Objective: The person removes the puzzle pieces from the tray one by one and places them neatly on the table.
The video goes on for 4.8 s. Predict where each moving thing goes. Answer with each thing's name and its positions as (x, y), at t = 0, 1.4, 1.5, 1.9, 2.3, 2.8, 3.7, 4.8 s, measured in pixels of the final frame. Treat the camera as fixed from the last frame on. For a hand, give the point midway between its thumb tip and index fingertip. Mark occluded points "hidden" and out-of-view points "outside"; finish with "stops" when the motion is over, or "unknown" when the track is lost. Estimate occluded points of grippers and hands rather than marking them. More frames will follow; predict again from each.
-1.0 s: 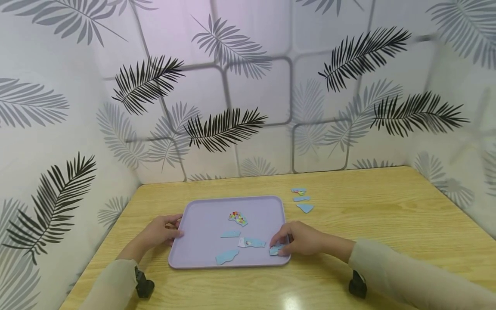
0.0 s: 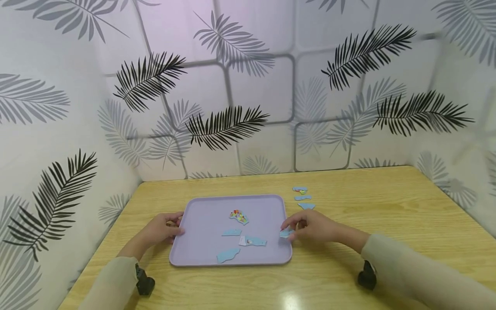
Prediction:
small light blue puzzle piece: (287, 234) (308, 219) (308, 219) (308, 219) (308, 218) (309, 218) (308, 218) hidden
right hand: (284, 228) (304, 214) (303, 214) (304, 213) (305, 213) (304, 212) (305, 213) (291, 213)

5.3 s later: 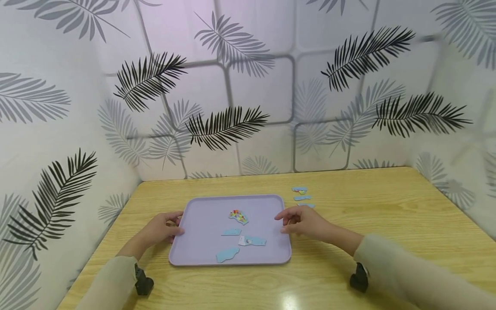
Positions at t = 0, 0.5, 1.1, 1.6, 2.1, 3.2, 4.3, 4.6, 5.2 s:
blue and white puzzle piece: (253, 241) (253, 241) (253, 241) (252, 241) (251, 242) (252, 240) (262, 235) (270, 233) (290, 231)
right hand: (278, 220) (268, 225) (258, 231) (255, 234) (254, 235) (256, 233) (265, 229) (272, 227) (291, 225)

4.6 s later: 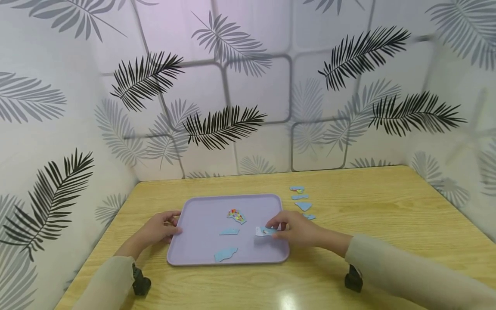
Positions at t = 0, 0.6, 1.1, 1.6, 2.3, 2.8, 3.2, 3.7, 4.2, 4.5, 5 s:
blue and white puzzle piece: (267, 232) (288, 230) (302, 232) (308, 230) (310, 228) (310, 227) (311, 228) (311, 229) (311, 228) (310, 228) (307, 230)
right hand: (270, 226) (289, 224) (301, 225) (307, 223) (308, 221) (308, 220) (308, 220) (308, 221) (308, 220) (307, 220) (291, 213)

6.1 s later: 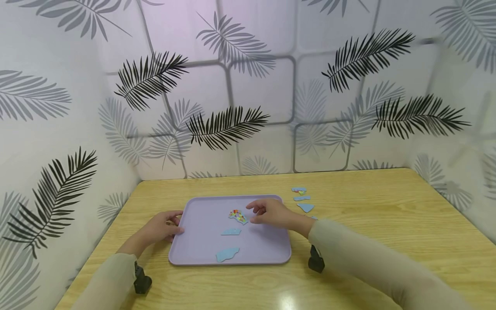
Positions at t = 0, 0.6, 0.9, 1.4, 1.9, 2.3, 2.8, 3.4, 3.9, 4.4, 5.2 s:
multicolored puzzle piece: (239, 216) (239, 216) (238, 216) (238, 216) (238, 216) (238, 215) (239, 216) (241, 214) (247, 214) (258, 216) (288, 223)
right hand: (250, 210) (243, 210) (241, 211) (242, 213) (241, 213) (241, 213) (242, 214) (244, 210) (249, 210) (258, 212) (286, 218)

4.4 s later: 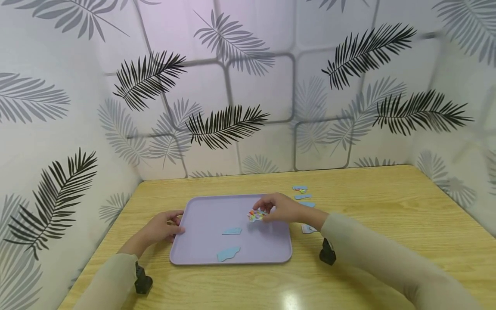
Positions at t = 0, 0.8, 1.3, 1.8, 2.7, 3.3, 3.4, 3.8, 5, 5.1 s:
multicolored puzzle piece: (258, 215) (288, 222) (308, 232) (316, 239) (316, 243) (316, 243) (316, 243) (316, 244) (316, 248) (316, 248)
right hand: (259, 211) (286, 217) (304, 225) (311, 231) (311, 235) (311, 235) (311, 235) (311, 236) (278, 226) (273, 225)

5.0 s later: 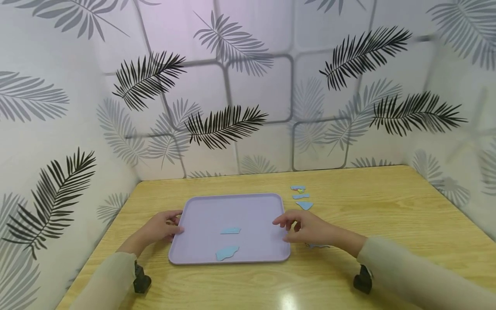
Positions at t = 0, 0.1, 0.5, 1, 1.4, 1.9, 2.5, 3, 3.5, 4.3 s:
narrow light blue puzzle piece: (230, 231) (230, 231) (230, 231) (230, 231) (230, 231) (229, 231) (229, 232) (229, 233) (230, 232) (242, 228)
right hand: (277, 225) (272, 225) (253, 226) (239, 225) (235, 224) (233, 224) (234, 226) (234, 227) (235, 226) (246, 223)

